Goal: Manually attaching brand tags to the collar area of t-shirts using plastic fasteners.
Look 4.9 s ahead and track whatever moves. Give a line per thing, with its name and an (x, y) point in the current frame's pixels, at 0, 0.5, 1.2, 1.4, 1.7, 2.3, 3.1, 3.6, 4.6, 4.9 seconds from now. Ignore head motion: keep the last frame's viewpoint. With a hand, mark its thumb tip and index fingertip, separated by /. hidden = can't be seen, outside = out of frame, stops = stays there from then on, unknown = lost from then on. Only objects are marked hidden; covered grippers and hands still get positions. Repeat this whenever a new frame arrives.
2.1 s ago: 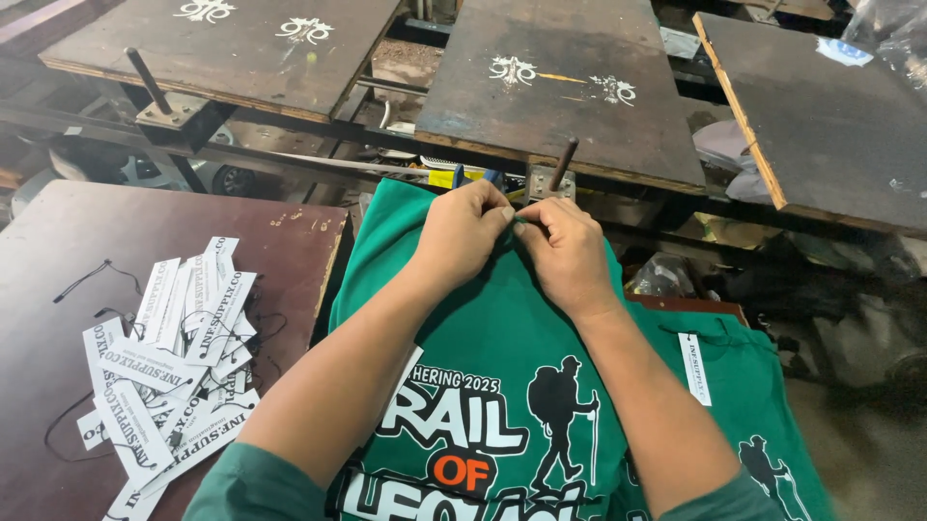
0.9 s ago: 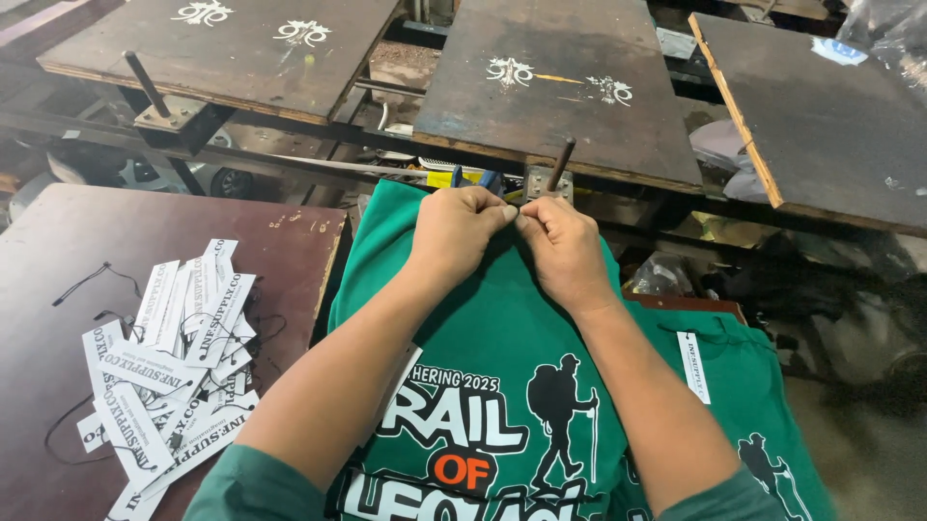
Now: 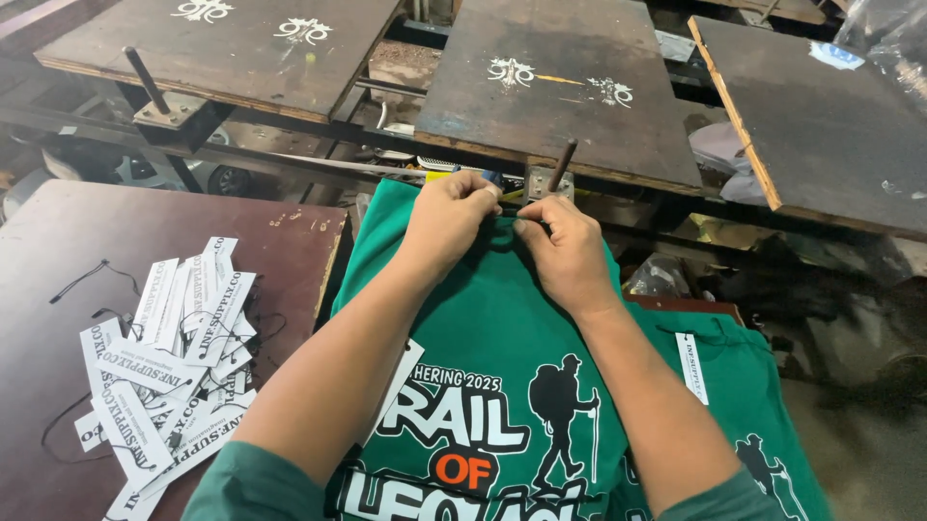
white brand tag with black cord: (403, 369) (404, 370) (405, 371) (404, 371) (405, 371) (403, 374) (391, 386) (394, 377) (490, 257) (493, 259)
left hand: (493, 198)/(501, 200) (499, 212)/(501, 214) (500, 212)/(504, 218) (499, 211)/(505, 217) (501, 207)/(505, 216) (498, 210)/(499, 220) (500, 197)/(507, 194) (477, 159)/(489, 161) (447, 192)/(441, 185) (511, 228)/(493, 210)
right hand: (517, 218)/(520, 218) (516, 218)/(518, 220) (516, 224)/(515, 215) (516, 222)/(518, 219) (513, 223)/(518, 223) (514, 215)/(518, 229) (533, 211)/(524, 197) (546, 202)/(540, 208) (642, 220)/(633, 221) (639, 243)/(632, 246)

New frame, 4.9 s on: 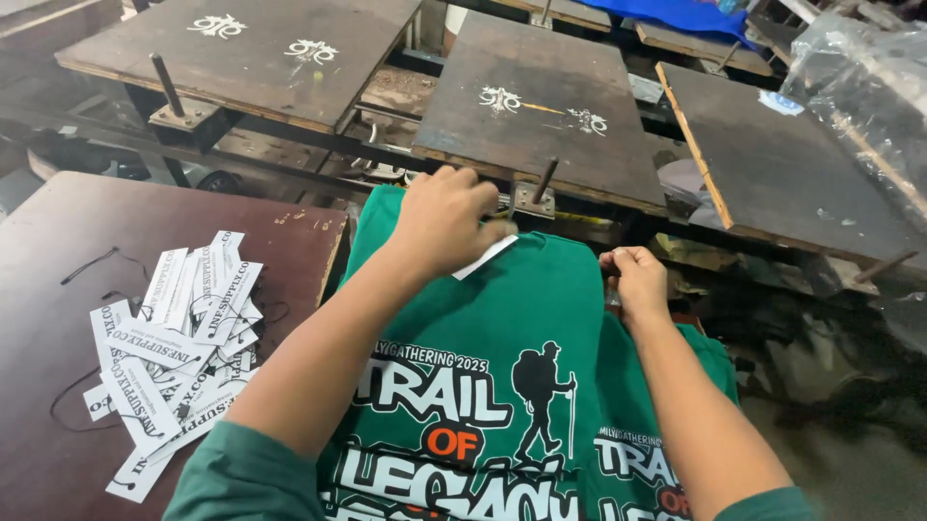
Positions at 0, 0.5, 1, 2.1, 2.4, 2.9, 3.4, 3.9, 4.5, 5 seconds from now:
green printed t-shirt: (471, 333) (460, 338) (490, 342) (521, 300) (518, 318) (503, 327) (710, 354) (718, 417) (693, 412) (694, 405)
white brand tag with black cord: (485, 256) (473, 245) (492, 258) (494, 244) (482, 242) (484, 243) (669, 273) (675, 353) (655, 355) (650, 345)
left hand: (503, 228)/(487, 211) (536, 329)/(522, 303) (544, 392)/(541, 392) (553, 288)/(538, 301) (564, 391)/(579, 396) (490, 433)/(511, 412) (728, 453)/(722, 432) outside/(717, 489) outside/(675, 466) outside/(675, 466)
right hand: (614, 253)/(608, 256) (594, 255)/(597, 229) (660, 300)/(637, 293) (671, 272)/(651, 262) (609, 217)/(609, 214) (570, 236)/(581, 206) (740, 272)/(763, 235) (734, 359)/(738, 329) (687, 343)/(687, 345) (660, 333)/(659, 332)

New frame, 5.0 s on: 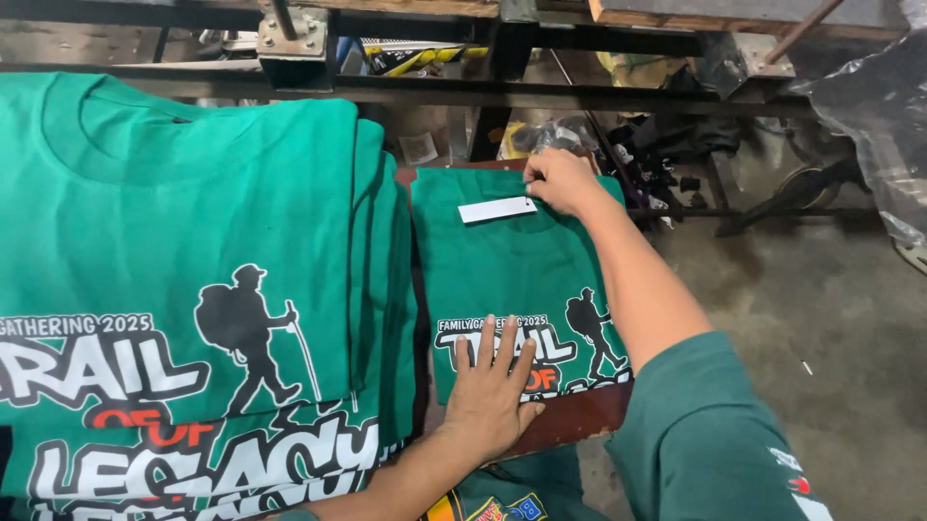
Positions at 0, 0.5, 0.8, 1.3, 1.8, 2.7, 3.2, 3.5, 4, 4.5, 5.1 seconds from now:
green printed t-shirt: (519, 282) (514, 282) (510, 285) (306, 283) stops
left hand: (542, 406)/(532, 341) (543, 403)/(531, 339) (540, 405)/(531, 340) (541, 404)/(531, 341) (541, 445)/(534, 359) outside outside outside outside outside outside
right hand: (529, 187)/(529, 186) (553, 179)/(541, 169) (566, 173)/(568, 175) (581, 219)/(573, 208) (446, 229)/(454, 183) outside outside outside outside outside outside

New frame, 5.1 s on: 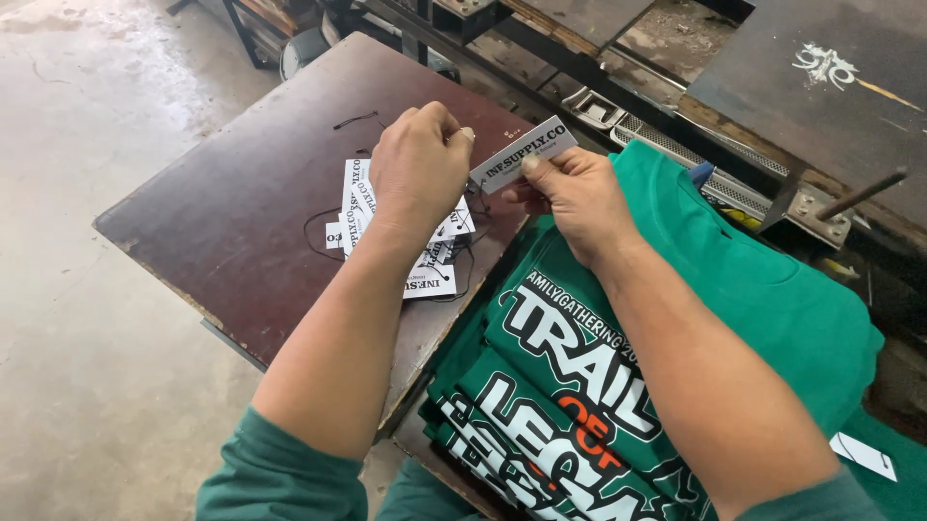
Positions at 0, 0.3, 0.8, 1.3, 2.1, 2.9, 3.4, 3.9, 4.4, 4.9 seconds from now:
white brand tag with black cord: (523, 155) (549, 137) (567, 126) (553, 94) (544, 74) (533, 63) (479, 38) (485, 44) (600, 95) (714, 241)
left hand: (460, 138)/(457, 141) (509, 180)/(508, 167) (499, 158)/(504, 156) (505, 142)/(511, 136) (498, 129)/(497, 139) (496, 118)/(495, 131) (475, 98)/(476, 103) (470, 105)/(466, 119) (568, 155)/(573, 151) (648, 233)/(638, 205)
right hand: (517, 160)/(515, 166) (552, 137)/(547, 143) (575, 128)/(571, 140) (496, 188)/(496, 168) (499, 195)/(504, 182) (504, 185)/(516, 185) (502, 192)/(505, 199) (511, 184)/(514, 195) (622, 193)/(620, 200) (865, 239)/(861, 252)

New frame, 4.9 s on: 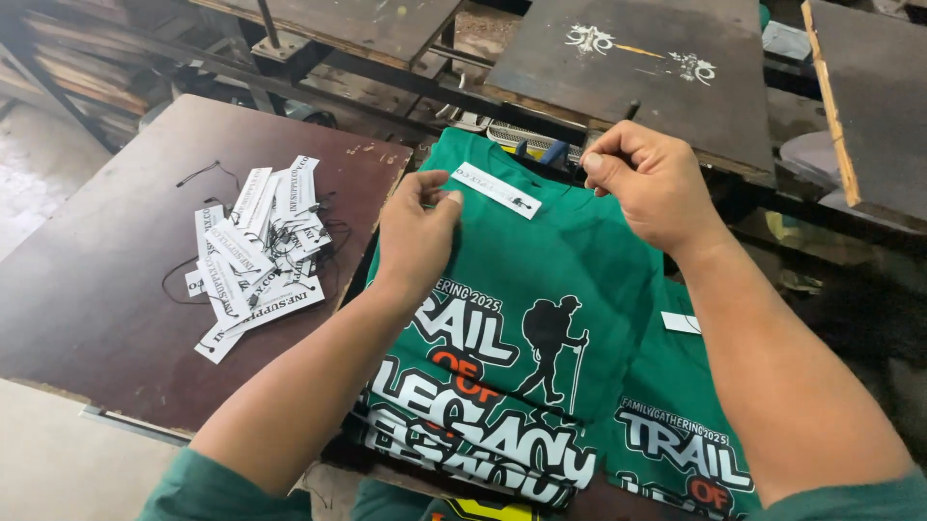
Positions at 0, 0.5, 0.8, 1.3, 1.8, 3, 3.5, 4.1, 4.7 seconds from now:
white brand tag with black cord: (495, 190) (480, 167) (462, 149) (434, 210) (442, 218) (425, 234) stops
green printed t-shirt: (507, 289) (504, 296) (502, 293) (505, 290) (501, 279) (498, 340) stops
left hand: (453, 198)/(444, 179) (488, 181)/(488, 161) (446, 172)/(457, 124) (567, 197)/(565, 139) (506, 357)/(531, 334) (548, 220)/(529, 151) (541, 214)/(548, 199) (542, 209)/(548, 208) (547, 211)/(548, 212)
right hand: (585, 158)/(586, 168) (622, 68)/(620, 83) (645, 82)/(641, 99) (535, 166)/(534, 171) (567, 175)/(564, 174) (548, 198)/(540, 195) (555, 199)/(558, 188) (559, 207)/(567, 195) (558, 206)/(567, 193)

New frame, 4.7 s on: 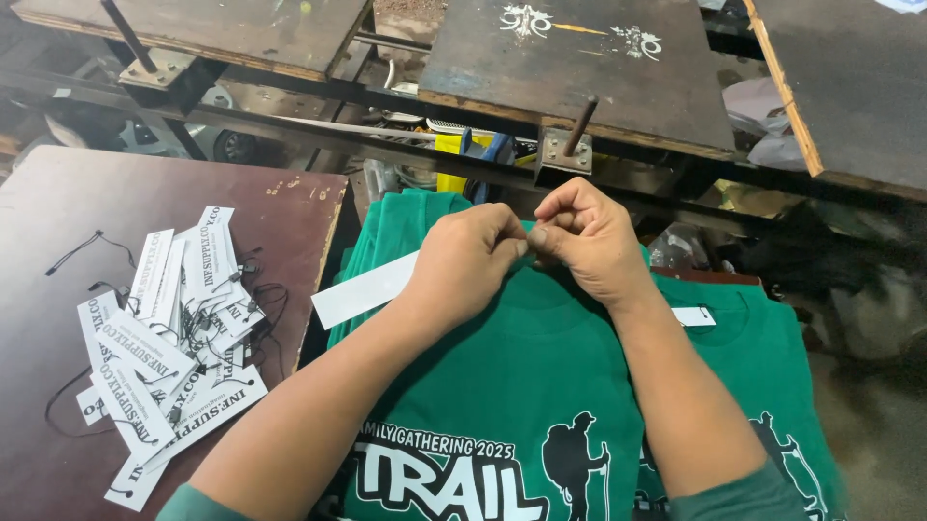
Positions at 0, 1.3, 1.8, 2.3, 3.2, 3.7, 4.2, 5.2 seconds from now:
left hand: (518, 243)/(519, 243) (505, 233)/(500, 240) (500, 226)/(497, 237) (501, 227)/(498, 237) (498, 226)/(497, 237) (498, 226)/(495, 234) (500, 229)/(498, 237) (505, 234)/(504, 239)
right hand: (529, 234)/(537, 216) (547, 230)/(535, 233) (525, 255)/(526, 252) (526, 236)/(526, 239) (532, 245)/(538, 249) (538, 236)/(542, 247) stops

